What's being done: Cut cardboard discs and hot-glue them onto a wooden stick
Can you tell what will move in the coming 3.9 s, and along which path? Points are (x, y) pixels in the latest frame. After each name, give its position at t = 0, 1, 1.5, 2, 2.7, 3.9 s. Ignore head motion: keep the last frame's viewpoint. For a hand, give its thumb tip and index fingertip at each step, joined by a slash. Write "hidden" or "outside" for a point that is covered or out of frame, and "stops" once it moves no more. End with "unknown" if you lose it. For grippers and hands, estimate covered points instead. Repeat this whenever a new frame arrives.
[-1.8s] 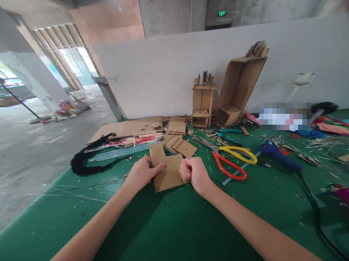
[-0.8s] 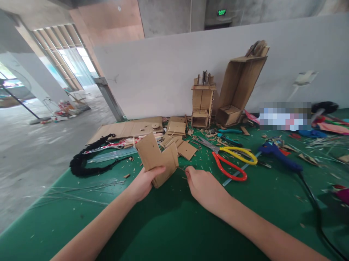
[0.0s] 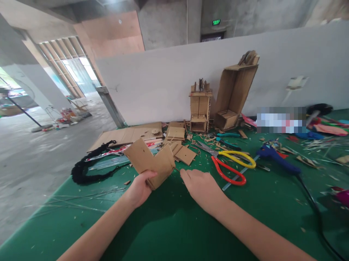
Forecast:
L-shaped cardboard piece: (154, 165) (154, 166) (153, 166) (153, 165) (154, 166) (178, 200)
thin metal nail: (178, 170) (180, 169) (180, 168) (177, 168) (180, 168) (186, 163)
left hand: (158, 171)/(161, 159) (159, 169)/(161, 159) (159, 168)/(161, 159) (158, 166)/(161, 159) (161, 168)/(162, 161) (155, 181)/(173, 163)
right hand: (188, 179)/(183, 180) (185, 171)/(183, 179) (186, 169)/(184, 177) (190, 178)/(183, 177) (188, 170)/(184, 177) (186, 164)/(184, 167)

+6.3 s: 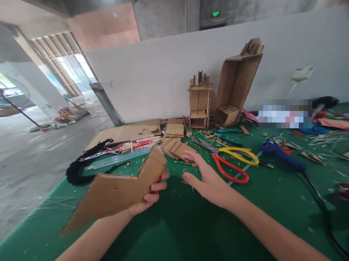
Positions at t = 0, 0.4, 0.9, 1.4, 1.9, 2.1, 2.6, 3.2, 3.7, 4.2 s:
L-shaped cardboard piece: (171, 173) (172, 161) (159, 152) (140, 145) (140, 144) (144, 146) (144, 146) (147, 148) stops
scissors with red and yellow handles: (225, 157) (225, 157) (223, 156) (221, 165) (213, 175) (212, 174) (210, 174) (209, 174) (207, 178) (206, 180)
right hand: (185, 174)/(184, 156) (188, 161)/(193, 172) (233, 165)/(232, 159) (214, 172)/(218, 167) (205, 185)/(208, 176) (205, 183)/(206, 176) (204, 184)/(205, 177) (203, 184)/(206, 178) (202, 188)/(206, 179) (197, 186)/(204, 178)

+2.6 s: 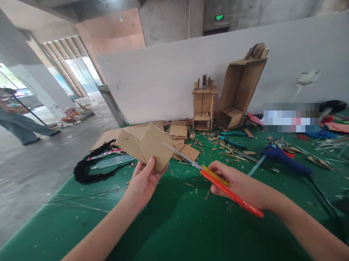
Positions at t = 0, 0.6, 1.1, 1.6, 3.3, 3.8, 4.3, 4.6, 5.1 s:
L-shaped cardboard piece: (149, 147) (152, 150) (153, 149) (153, 150) (154, 145) (159, 147) (162, 148) stops
scissors with red and yellow handles: (214, 176) (213, 176) (211, 179) (210, 181) hidden (222, 183) (221, 184) (219, 184) (217, 186)
left hand: (154, 158)/(151, 152) (158, 160)/(156, 153) (160, 161)/(157, 153) (160, 161)/(157, 154) (145, 152)/(138, 144) (146, 153)/(141, 144) (148, 154)/(144, 146) stops

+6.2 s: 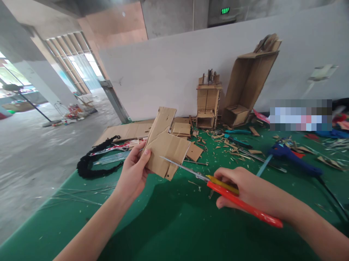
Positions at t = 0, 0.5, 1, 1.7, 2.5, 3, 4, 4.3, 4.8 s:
L-shaped cardboard piece: (164, 147) (163, 146) (128, 132) (180, 171) (181, 177) (170, 168) (168, 169) (181, 187) (178, 186)
scissors with red and yellow handles: (219, 186) (217, 187) (232, 173) (232, 161) stops
small cardboard cutout: hidden hidden hidden hidden hidden hidden (220, 162) (211, 175) (193, 187)
left hand: (151, 150)/(148, 143) (148, 150)/(145, 141) (129, 142)/(125, 141) (178, 171)/(173, 159) (176, 171)/(177, 163) (179, 174)/(172, 157) (171, 162)/(162, 155) (178, 180)/(169, 161) (189, 193)/(194, 188)
right hand: (215, 202)/(216, 188) (212, 199)/(215, 187) (226, 182)/(231, 171) (196, 172)/(196, 178) (198, 180)/(201, 187) (198, 171)/(200, 181) (216, 155)/(213, 157) (207, 166)/(209, 165) (198, 189)/(188, 178)

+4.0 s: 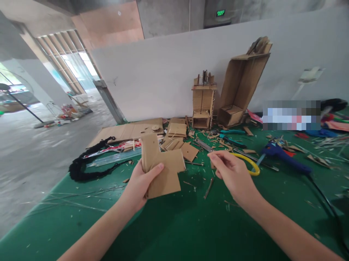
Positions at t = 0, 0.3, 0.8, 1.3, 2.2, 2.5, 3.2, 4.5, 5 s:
L-shaped cardboard piece: (162, 170) (176, 188) (172, 187) (172, 187) (170, 200) (170, 190) (166, 181) (166, 166) (163, 150)
scissors with red and yellow handles: (232, 157) (232, 157) (232, 157) (232, 157) (232, 157) (232, 157) (232, 157) (223, 157) (220, 168)
small cardboard cutout: (213, 162) (205, 175) (188, 188) (192, 184) (187, 180) (189, 178) (191, 179) (163, 142) (154, 128)
left hand: (164, 163)/(157, 156) (173, 181)/(163, 162) (183, 194)/(189, 189) (187, 192)/(188, 193) (186, 185)/(191, 176) (185, 186)/(192, 164) (183, 190)/(190, 171) (169, 149)/(163, 149) (161, 134)/(160, 127)
right hand: (209, 155)/(207, 158) (201, 166)/(203, 165) (192, 190)/(182, 179) (199, 185)/(192, 187) (190, 188)/(190, 172) (188, 184)/(186, 183) (191, 186)/(188, 187) (230, 166)/(230, 159) (212, 177)/(215, 170)

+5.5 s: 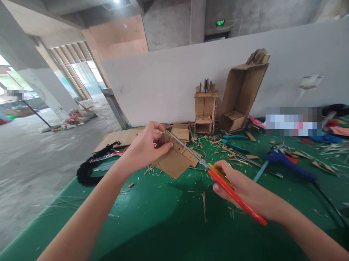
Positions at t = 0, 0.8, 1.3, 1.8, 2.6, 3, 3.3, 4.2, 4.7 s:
L-shaped cardboard piece: (173, 161) (174, 166) (173, 170) (171, 171) (172, 173) (168, 173) (169, 172) (165, 167) (173, 177)
scissors with red and yellow handles: (220, 179) (216, 182) (216, 184) (214, 183) (213, 184) (215, 183) (214, 184) stops
small cardboard cutout: (164, 138) (166, 142) (165, 144) (164, 144) (168, 145) (164, 146) (166, 146) (159, 141) (171, 151)
left hand: (169, 145)/(164, 133) (173, 146)/(162, 141) (173, 148)/(161, 143) (171, 148)/(160, 144) (173, 151)/(161, 146) (171, 151)/(160, 146) (171, 151)/(161, 146) (166, 146)/(155, 142) (177, 156)/(167, 150)
right hand: (211, 185)/(214, 179) (209, 183)/(215, 179) (208, 183)/(215, 182) (206, 189)/(214, 184) (203, 186)/(214, 186) (207, 189)/(217, 186) (205, 188)/(216, 186) (206, 188)/(218, 191) (203, 186)/(217, 190)

